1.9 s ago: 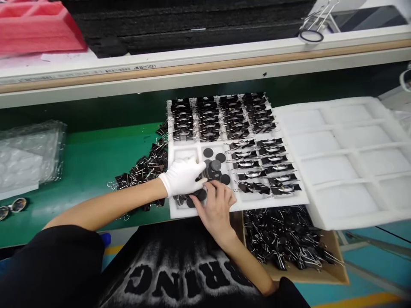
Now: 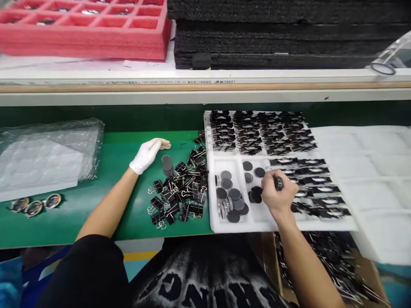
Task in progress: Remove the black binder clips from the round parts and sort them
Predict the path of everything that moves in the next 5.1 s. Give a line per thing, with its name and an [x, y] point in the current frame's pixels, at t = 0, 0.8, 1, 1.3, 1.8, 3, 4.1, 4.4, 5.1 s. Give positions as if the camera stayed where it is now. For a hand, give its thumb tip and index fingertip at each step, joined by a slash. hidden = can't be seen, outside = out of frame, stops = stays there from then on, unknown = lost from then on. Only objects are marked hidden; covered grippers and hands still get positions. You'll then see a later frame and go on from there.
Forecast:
handful of black round discs: [277, 182] [158, 165] [167, 164] [167, 164] [167, 164] hidden hidden hidden hidden
small bunch of black round discs: [256, 194] [256, 194] [256, 194] [256, 194] [257, 192] [158, 172] [165, 176] stops
left hand: [163, 141]/[169, 143] [159, 139]/[172, 145] [164, 142]/[174, 146] [167, 144]/[178, 146] [168, 145]/[178, 146] [156, 141]/[173, 144] [174, 160]/[184, 153] [175, 153]/[184, 149] [164, 166]/[155, 158]
right hand: [268, 177]/[265, 182] [162, 172]/[163, 159] [241, 172]/[221, 165] [260, 202]/[251, 179] [256, 203]/[252, 194] [167, 174]/[158, 170] [233, 164]/[229, 154] [249, 182]/[247, 172] [240, 207]/[239, 182]

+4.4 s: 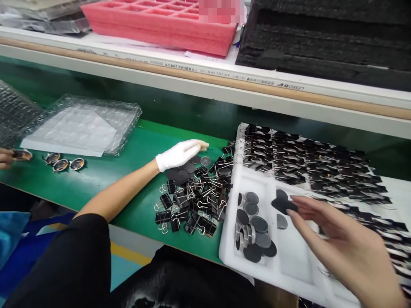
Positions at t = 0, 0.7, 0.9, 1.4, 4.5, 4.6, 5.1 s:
left hand: [204, 150]/[212, 150] [185, 163]/[177, 153] [186, 164]/[175, 152] [189, 153]/[181, 135] [159, 176]/[159, 163] [160, 175]/[158, 167] [160, 171]/[156, 169]
right hand: [292, 212]/[290, 199] [266, 241]/[271, 208] [241, 248]/[247, 215] [242, 238]/[245, 220] unknown

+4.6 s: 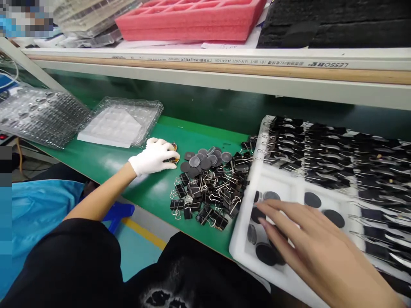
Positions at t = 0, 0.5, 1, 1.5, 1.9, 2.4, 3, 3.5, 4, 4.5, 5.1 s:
silver watch case: hidden hidden [224, 155] [269, 182] [268, 185] [289, 189] [288, 192] [264, 215] [293, 182] [291, 186] [353, 188]
black round disc: hidden hidden hidden [194, 166] [269, 182] [291, 189] [288, 193] [265, 218] [294, 182] [292, 186] [296, 191]
black binder clip: hidden hidden hidden hidden hidden [244, 155] [285, 176] [261, 196] [274, 171] [274, 178] [338, 193]
left hand: [176, 166]/[175, 159] [175, 162]/[172, 161] [216, 161]/[217, 156] [202, 160]/[197, 158] [270, 191]/[265, 179] [245, 159]/[233, 151] [268, 177]/[266, 175] [252, 202]/[230, 184] [257, 174]/[234, 172] [259, 178]/[234, 178] [252, 143]/[240, 152]
right hand: [270, 226]/[256, 210] [243, 160]/[239, 150] [241, 139]/[222, 143] [282, 182]/[271, 173] [274, 190]/[268, 171] [295, 183]/[289, 182] [291, 192]/[291, 183] [269, 217]/[263, 211] [297, 179]/[296, 176] [290, 185]/[292, 179] [355, 180]/[342, 178]

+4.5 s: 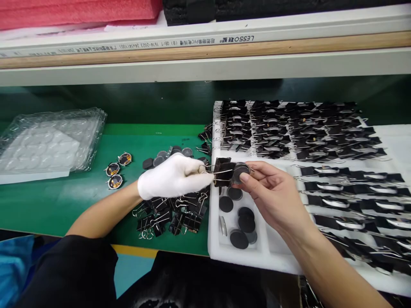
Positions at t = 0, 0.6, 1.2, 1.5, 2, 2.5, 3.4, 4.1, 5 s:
silver watch case: [240, 175] [284, 165] [246, 185] [241, 181] [239, 189] [241, 198] [282, 148] [279, 164] [279, 169]
black round disc: [241, 175] [244, 180] [247, 186] [242, 180] [239, 192] [241, 201] hidden hidden hidden
black binder clip: [223, 172] [275, 172] [238, 193] [231, 191] [244, 194] [258, 198] [302, 149] [298, 169] [294, 171]
black binder clip: hidden hidden [212, 152] [230, 163] [225, 173] [223, 200] [264, 148] hidden [265, 169]
left hand: [210, 177]/[188, 183] [199, 140]/[194, 150] [213, 155]/[212, 149] [215, 172]/[217, 148] [214, 186]/[189, 185] [213, 211]/[186, 200] [276, 154]/[264, 145] [277, 171]/[262, 163] [128, 168]/[125, 149]
right hand: [239, 174]/[240, 167] [283, 158]/[276, 157] [238, 186]/[236, 178] [232, 184]/[233, 176] [232, 189]/[233, 182] [235, 204]/[229, 196] [246, 192]/[257, 168] [281, 219]/[265, 198] unknown

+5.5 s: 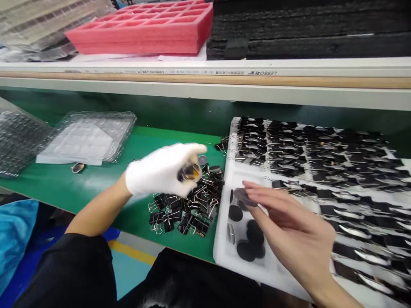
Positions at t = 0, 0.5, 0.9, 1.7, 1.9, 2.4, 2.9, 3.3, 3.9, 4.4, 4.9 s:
silver watch case: [191, 173] [253, 206] [252, 196] [254, 197] [262, 202] [263, 207] [270, 187] [270, 186] [286, 185] [267, 199] [258, 203]
black round disc: [245, 197] [249, 196] [252, 196] [253, 201] [261, 207] [263, 212] [271, 189] [270, 187] [288, 183] [266, 200] [257, 204]
black binder clip: hidden [226, 144] [222, 140] [254, 177] [265, 181] [256, 188] [253, 190] [260, 188] [286, 198] [262, 207] [271, 208]
black binder clip: hidden hidden hidden [232, 139] [232, 139] [232, 139] [232, 139] [232, 139] [224, 137] [251, 188] [245, 194]
left hand: [189, 178]/[201, 150] [239, 208]/[253, 200] [224, 146]/[218, 137] [248, 185]/[258, 172] [242, 190]/[250, 163] [244, 208]/[221, 189] [241, 204]/[215, 194] [249, 199]/[222, 194] [223, 146]/[217, 139] [240, 207]/[259, 177] [231, 204]/[210, 197]
right hand: [251, 203]/[248, 199] [240, 209]/[241, 183] [253, 194]/[246, 191] [250, 201]/[250, 193] [252, 204]/[258, 196] [256, 211]/[259, 201] [272, 187]/[272, 181] [272, 185]/[269, 183] [288, 182]/[282, 178] [263, 197]/[261, 191] [249, 205]/[251, 194]

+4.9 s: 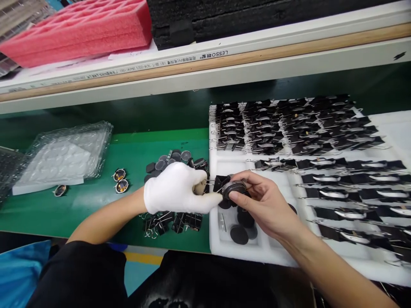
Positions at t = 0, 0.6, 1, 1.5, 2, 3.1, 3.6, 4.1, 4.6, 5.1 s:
silver watch case: [235, 191] [240, 194] [236, 198] [291, 246] hidden hidden hidden hidden hidden hidden
silver watch case: [122, 186] [122, 186] [122, 186] [122, 186] [122, 186] hidden [119, 190] [129, 191] [210, 210] [231, 206]
black round disc: [236, 192] [240, 198] [237, 202] hidden hidden hidden hidden hidden hidden hidden
black round disc: hidden hidden hidden hidden hidden hidden hidden [228, 202] [214, 218] [232, 210]
black binder clip: [243, 194] [253, 192] [251, 196] [312, 254] hidden hidden hidden hidden hidden hidden
black binder clip: [222, 184] [223, 198] [224, 199] [289, 252] hidden hidden hidden hidden hidden hidden
left hand: [214, 196]/[193, 193] [212, 211]/[186, 203] [217, 210]/[193, 201] [284, 259]/[260, 248] [370, 267]/[346, 254] [170, 158]/[166, 154] [123, 193]/[111, 183] [132, 188]/[134, 186] [199, 202]/[217, 195] [230, 214]/[235, 188]
right hand: [228, 194]/[230, 183] [232, 198]/[232, 196] [236, 201]/[231, 196] [312, 264]/[313, 274] outside [271, 226]/[263, 206] unknown

